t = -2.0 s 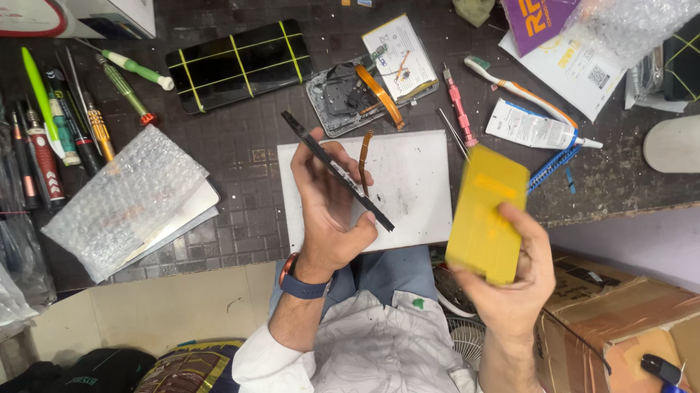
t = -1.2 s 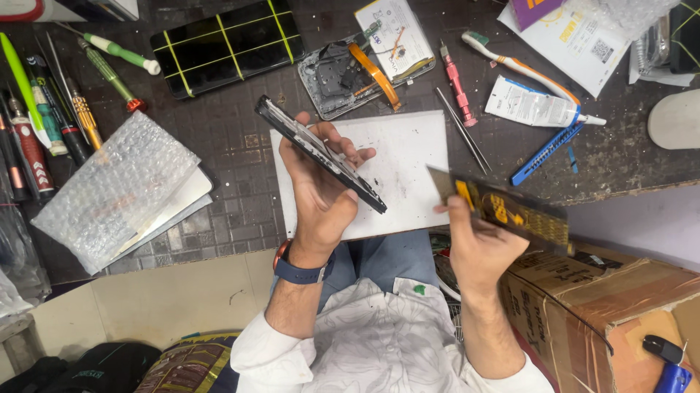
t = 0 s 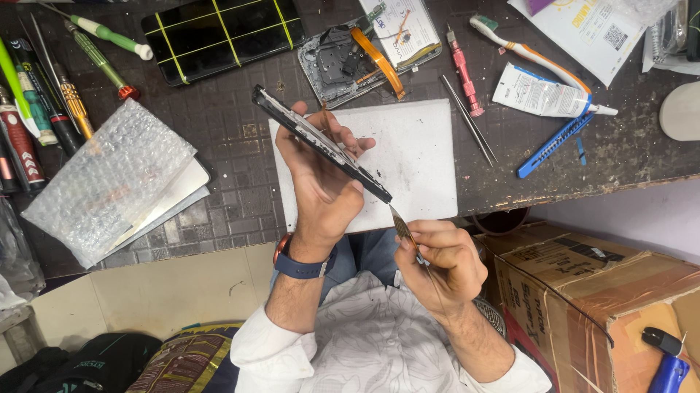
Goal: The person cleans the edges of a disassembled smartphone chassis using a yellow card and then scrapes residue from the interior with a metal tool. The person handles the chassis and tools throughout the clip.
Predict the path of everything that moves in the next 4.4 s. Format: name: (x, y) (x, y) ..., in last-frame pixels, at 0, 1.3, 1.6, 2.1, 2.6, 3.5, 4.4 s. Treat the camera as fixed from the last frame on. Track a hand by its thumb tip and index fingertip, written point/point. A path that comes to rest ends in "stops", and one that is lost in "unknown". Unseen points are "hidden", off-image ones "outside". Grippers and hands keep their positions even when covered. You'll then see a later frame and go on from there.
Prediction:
black smartphone chassis with orange flex cable: (323, 144) (322, 142) (320, 143) (315, 143) (318, 142) (323, 140) (345, 136)
yellow and black ESD card: (421, 257) (467, 262) (427, 270) (380, 273) (385, 272) (431, 251) (480, 230)
left hand: (358, 182)/(297, 99) (362, 176)/(297, 109) (361, 173)/(294, 110) (362, 171)/(295, 119) (363, 174)/(296, 119) (365, 176)/(299, 115) (385, 185)/(321, 113)
right hand: (404, 236)/(428, 256) (427, 227)/(446, 205) (401, 213)/(423, 221) (393, 219)/(408, 228) (386, 211)/(410, 222) (401, 200)/(426, 213) (410, 196)/(440, 203)

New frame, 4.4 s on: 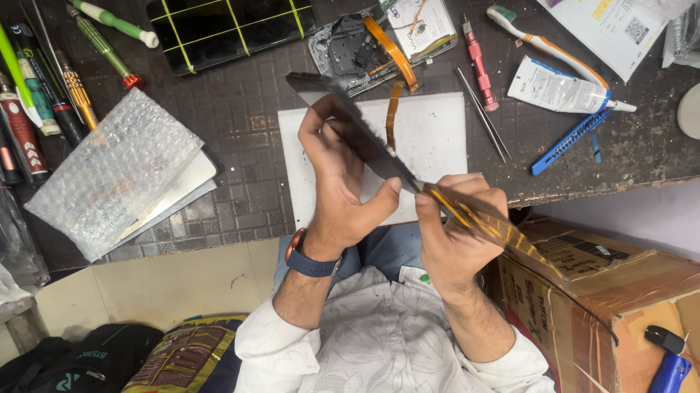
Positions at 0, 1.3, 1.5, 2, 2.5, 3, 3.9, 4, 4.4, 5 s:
black smartphone chassis with orange flex cable: (355, 131) (401, 145) (395, 143) (401, 145) (415, 151) (425, 154) (421, 156) (421, 160) (420, 162) (426, 175)
yellow and black ESD card: (492, 229) (512, 196) (512, 195) (537, 194) (594, 203) (615, 206) (592, 183) (592, 204) (571, 195) (584, 243)
left hand: (395, 182)/(331, 107) (423, 180)/(361, 111) (423, 178)/(362, 111) (425, 176)/(374, 118) (424, 180)/(377, 121) (423, 178)/(385, 123) (421, 181)/(390, 124) (422, 183)/(401, 130) (421, 185)/(405, 133) (425, 191)/(424, 140)
right hand: (420, 193)/(451, 201) (426, 178)/(440, 169) (424, 177)/(438, 170) (431, 172)/(449, 164) (457, 171)/(476, 166) (472, 162)/(499, 157) (474, 174)/(490, 145) (470, 177)/(484, 147) (457, 192)/(471, 157) (458, 192)/(482, 181)

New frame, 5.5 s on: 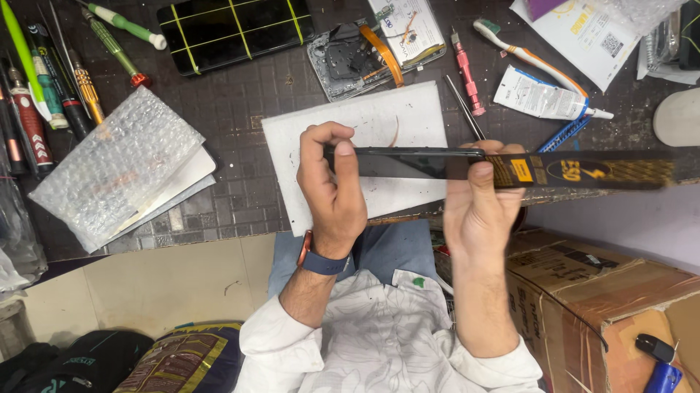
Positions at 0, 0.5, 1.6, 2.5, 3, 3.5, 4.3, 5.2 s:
black smartphone chassis with orange flex cable: (405, 163) (413, 167) (414, 168) (395, 166) (393, 166) (386, 162) (397, 162) (406, 166)
yellow and black ESD card: (574, 170) (568, 174) (522, 170) (472, 184) (478, 160) (471, 196) (488, 167) (553, 176)
left hand: (344, 144)/(347, 134) (396, 160)/(365, 160) (385, 151)/(367, 162) (345, 149)/(359, 155) (343, 153)/(355, 156) (340, 154)/(346, 149) (350, 149)/(356, 143) (351, 150)/(356, 146)
right hand: (478, 170)/(495, 157) (477, 173)/(489, 167) (481, 166)/(491, 167) (425, 172)/(434, 162) (433, 168)/(437, 157) (428, 176)/(431, 158) (430, 162)/(436, 160) (485, 163)/(489, 167)

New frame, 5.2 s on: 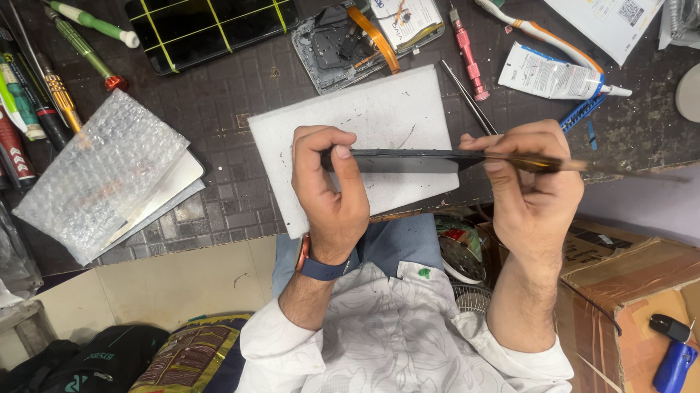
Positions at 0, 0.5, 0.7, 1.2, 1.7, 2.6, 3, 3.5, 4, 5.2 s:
black smartphone chassis with orange flex cable: (402, 159) (402, 160) (402, 161) (402, 161) (403, 161) (404, 159) (406, 160) (405, 159) (406, 163) (383, 158)
yellow and black ESD card: (563, 166) (526, 166) (564, 179) (559, 182) (547, 201) (578, 200) (565, 221) (521, 244) (565, 210) (454, 176)
left hand: (342, 145)/(348, 140) (343, 144)/(347, 139) (343, 144)/(346, 139) (345, 144)/(348, 139) (345, 143)/(348, 138) (350, 143)/(349, 139) (366, 146)/(349, 144) (366, 147)/(351, 145) (367, 151)/(353, 150) (345, 155)/(351, 148)
right hand: (488, 153)/(493, 157) (487, 155)/(492, 161) (486, 156)/(492, 162) (485, 154)/(491, 162) (480, 159)/(490, 162) (510, 165)/(530, 164) (508, 171)/(514, 168) (492, 173)/(505, 176) (499, 164)/(504, 167) (403, 171)/(406, 152)

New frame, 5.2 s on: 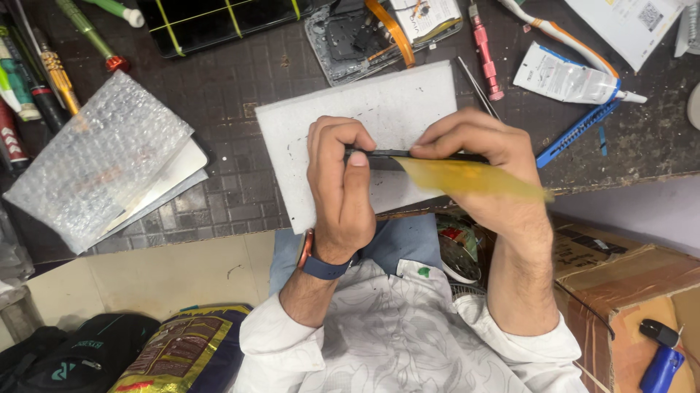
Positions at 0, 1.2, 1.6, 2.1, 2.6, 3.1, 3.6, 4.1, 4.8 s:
black smartphone chassis with orange flex cable: (398, 157) (377, 171) (380, 160) (382, 160) (382, 158) (377, 156) (376, 154) (366, 150) (382, 156)
yellow and black ESD card: (470, 179) (465, 208) (439, 192) (427, 196) (423, 203) (413, 203) (393, 185) (360, 182) (388, 146)
left hand: (360, 153)/(365, 145) (349, 187)/(335, 163) (336, 167)/(334, 159) (339, 168)/(336, 162) (339, 168)/(338, 162) (337, 167)/(335, 162) (337, 167)/(334, 161) (339, 174)/(337, 153) (365, 179)/(332, 153)
right hand: (417, 172)/(422, 152) (426, 194)/(428, 166) (443, 180)/(446, 157) (411, 188)/(428, 155) (411, 185)/(427, 159) (405, 182)/(419, 154) (394, 181)/(405, 152) (391, 170)/(386, 144) (424, 151)/(422, 139)

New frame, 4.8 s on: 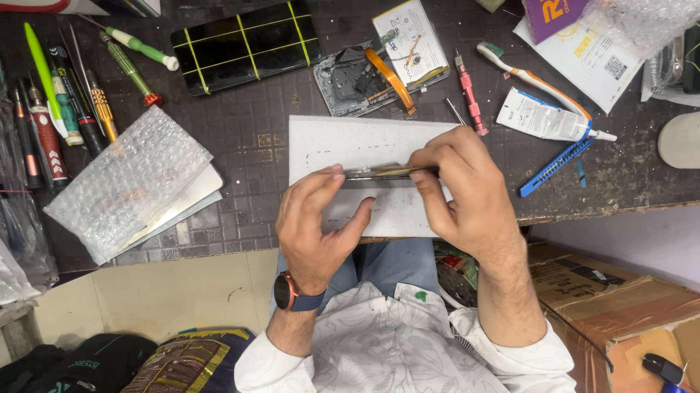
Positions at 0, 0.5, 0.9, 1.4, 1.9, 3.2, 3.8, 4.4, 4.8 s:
black smartphone chassis with orange flex cable: (383, 179) (403, 174) (407, 173) (413, 176) (424, 192) (423, 186) (424, 176) (407, 147) (373, 124)
yellow and black ESD card: (388, 170) (470, 158) (468, 157) (475, 159) (459, 199) (422, 194) (405, 201) (402, 230) (398, 251)
silver-backed phone display panel: hidden hidden hidden hidden hidden hidden (419, 204) (407, 261) (402, 282)
left hand: (368, 200)/(340, 175) (370, 195)/(339, 168) (374, 198)/(338, 164) (378, 199)/(335, 156) (384, 208)/(350, 163) (364, 196)/(361, 186) (358, 218)/(390, 189) (322, 186)/(382, 157) (331, 152)/(358, 129)
right hand: (419, 175)/(417, 165) (500, 171)/(504, 156) (464, 185)/(483, 168) (489, 193)/(515, 178) (476, 206)/(494, 197) (476, 200)/(481, 190) (443, 212)/(450, 198) (417, 236)/(424, 224) (411, 250)/(416, 242)

